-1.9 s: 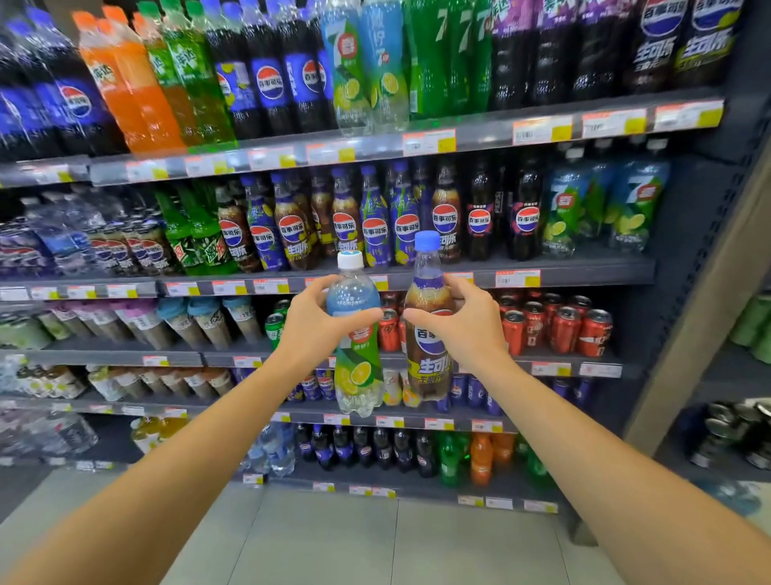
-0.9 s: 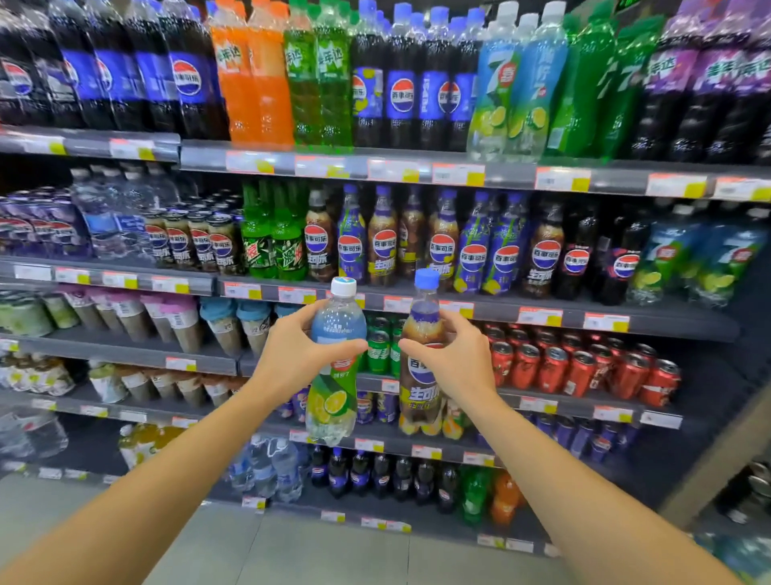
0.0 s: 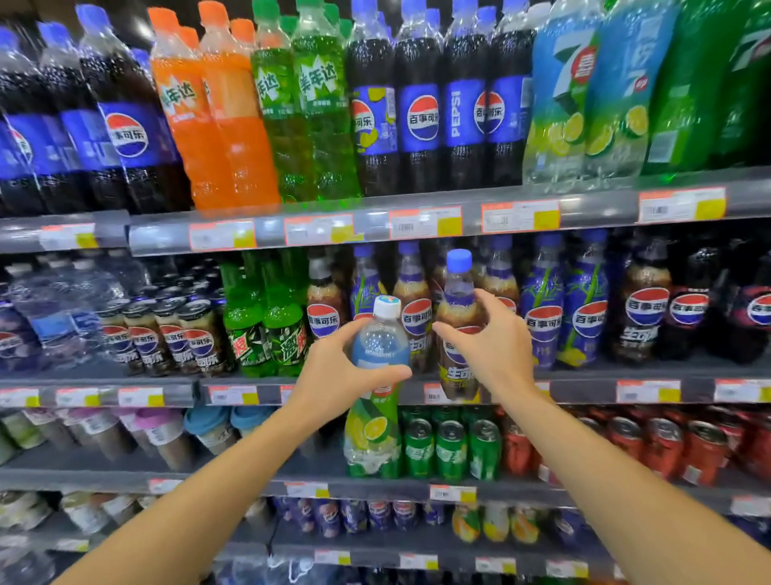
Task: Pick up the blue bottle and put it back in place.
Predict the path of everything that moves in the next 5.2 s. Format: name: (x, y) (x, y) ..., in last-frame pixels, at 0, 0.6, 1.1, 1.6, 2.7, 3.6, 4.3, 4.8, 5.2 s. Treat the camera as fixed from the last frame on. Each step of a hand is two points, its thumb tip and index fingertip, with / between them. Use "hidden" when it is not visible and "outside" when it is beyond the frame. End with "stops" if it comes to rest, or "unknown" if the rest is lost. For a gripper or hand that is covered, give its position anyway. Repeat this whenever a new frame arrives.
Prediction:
blue and green 7up bottle with white cap: (378, 388) (404, 380) (412, 375) (406, 379) (516, 488) outside outside outside outside
lemon Pepsi bottle with blue cap: (459, 328) (452, 309) stops
left hand: (405, 377)/(389, 330) (427, 365)/(413, 316) (430, 361)/(414, 313) (425, 364)/(408, 316) (547, 514)/(525, 432) outside outside outside outside
right hand: (434, 321)/(476, 287) (432, 303)/(472, 274) (429, 301)/(466, 275) (436, 303)/(463, 286) (489, 584)/(502, 506) outside outside outside outside

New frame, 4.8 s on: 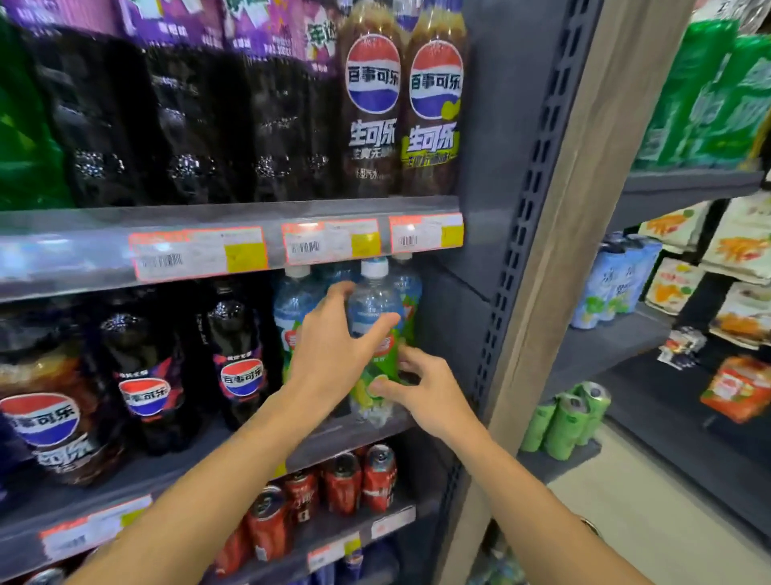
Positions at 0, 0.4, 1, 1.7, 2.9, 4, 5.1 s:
blue and green 7up bottle with white cap: (376, 341) (368, 329) (363, 329) (355, 329) stops
left hand: (397, 315)/(355, 281) (387, 308)/(353, 272) (380, 304)/(350, 278) (384, 376)/(356, 348) outside unknown
right hand: (366, 383)/(378, 347) (356, 370)/(363, 335) (358, 362)/(370, 330) (369, 407)/(377, 375) outside unknown

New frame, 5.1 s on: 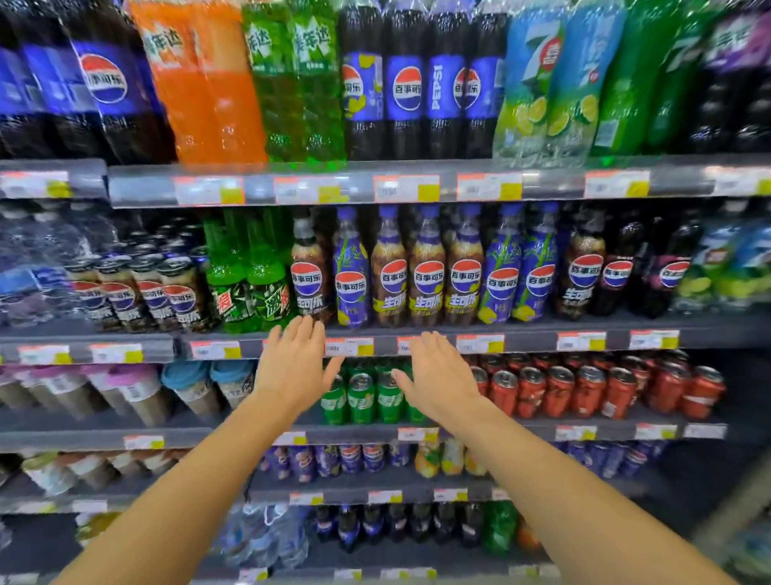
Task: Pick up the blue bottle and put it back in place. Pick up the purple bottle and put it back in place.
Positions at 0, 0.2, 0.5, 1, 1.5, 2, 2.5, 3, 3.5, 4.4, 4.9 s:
purple bamboo Pepsi bottle: (349, 271) (349, 271) (349, 271) (349, 271) (352, 265) (364, 273) (368, 297) (449, 357) (592, 372) (574, 316) (562, 315)
left hand: (336, 359)/(311, 332) (328, 343)/(309, 320) (335, 329)/(320, 302) (356, 268)/(334, 225) (364, 269)/(333, 229) (376, 284)/(347, 250) (387, 313)/(369, 273) (481, 349)/(464, 322) (667, 366)/(590, 317) (616, 308)/(581, 276) (601, 307)/(577, 277)
right hand: (393, 367)/(415, 335) (389, 363)/(412, 335) (386, 364)/(412, 331) (415, 364)/(443, 332) (416, 354)/(441, 327) (410, 371)/(433, 349) (421, 376)/(446, 355) (483, 364)/(504, 342) (655, 380)/(673, 352) (634, 274)/(646, 256) (580, 249)/(602, 220)

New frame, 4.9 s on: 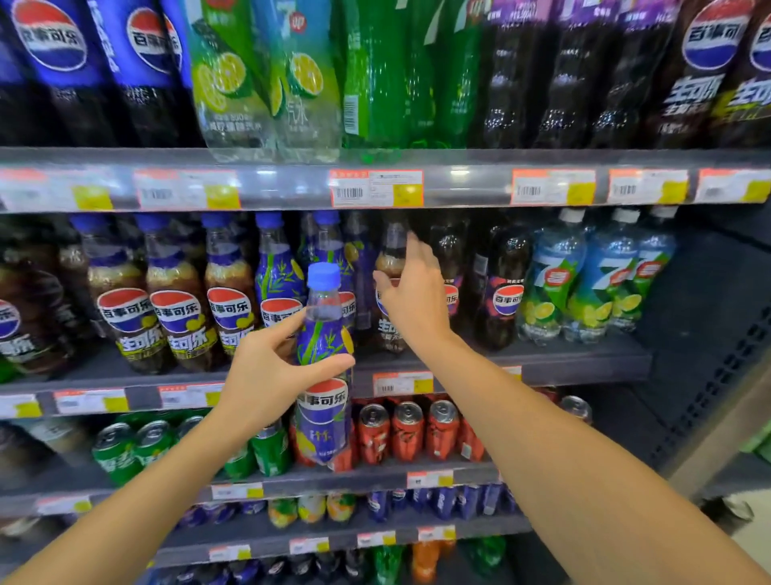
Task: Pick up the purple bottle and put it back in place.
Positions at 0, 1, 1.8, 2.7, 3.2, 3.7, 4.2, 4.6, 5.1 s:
purple bamboo Pepsi bottle: (323, 368) (278, 411) outside outside outside outside outside outside outside
brown Pepsi bottle with black cap: (392, 289) (403, 311) outside outside outside (10, 332) (45, 305) (64, 301) (62, 304)
left hand: (348, 365)/(336, 317) (297, 399)/(283, 351) outside outside outside outside outside outside outside
right hand: (378, 271)/(411, 232) (377, 312)/(405, 286) outside/(246, 583) outside outside outside/(7, 285) outside/(48, 249) (16, 281)/(74, 257) outside/(43, 255)

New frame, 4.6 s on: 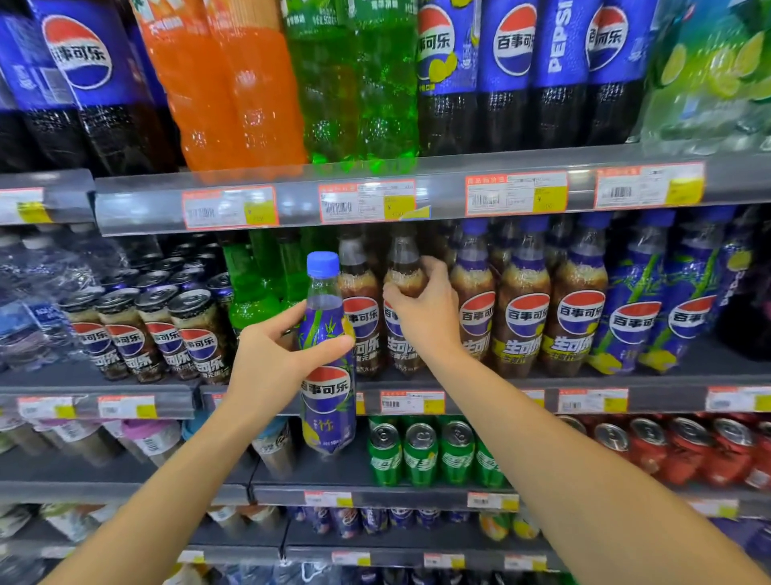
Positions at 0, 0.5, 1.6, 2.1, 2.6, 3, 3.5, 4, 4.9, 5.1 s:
purple bamboo Pepsi bottle: (326, 357) (329, 353) outside outside outside outside outside outside (766, 283) (763, 280)
left hand: (346, 343)/(331, 301) (350, 341)/(335, 297) outside/(306, 499) outside/(458, 572) outside outside outside outside outside/(737, 241) (768, 281)/(736, 236)
right hand: (388, 284)/(417, 261) (388, 293)/(420, 259) outside/(348, 554) outside/(477, 581) outside outside outside outside (745, 321)/(719, 294) (739, 324)/(716, 293)

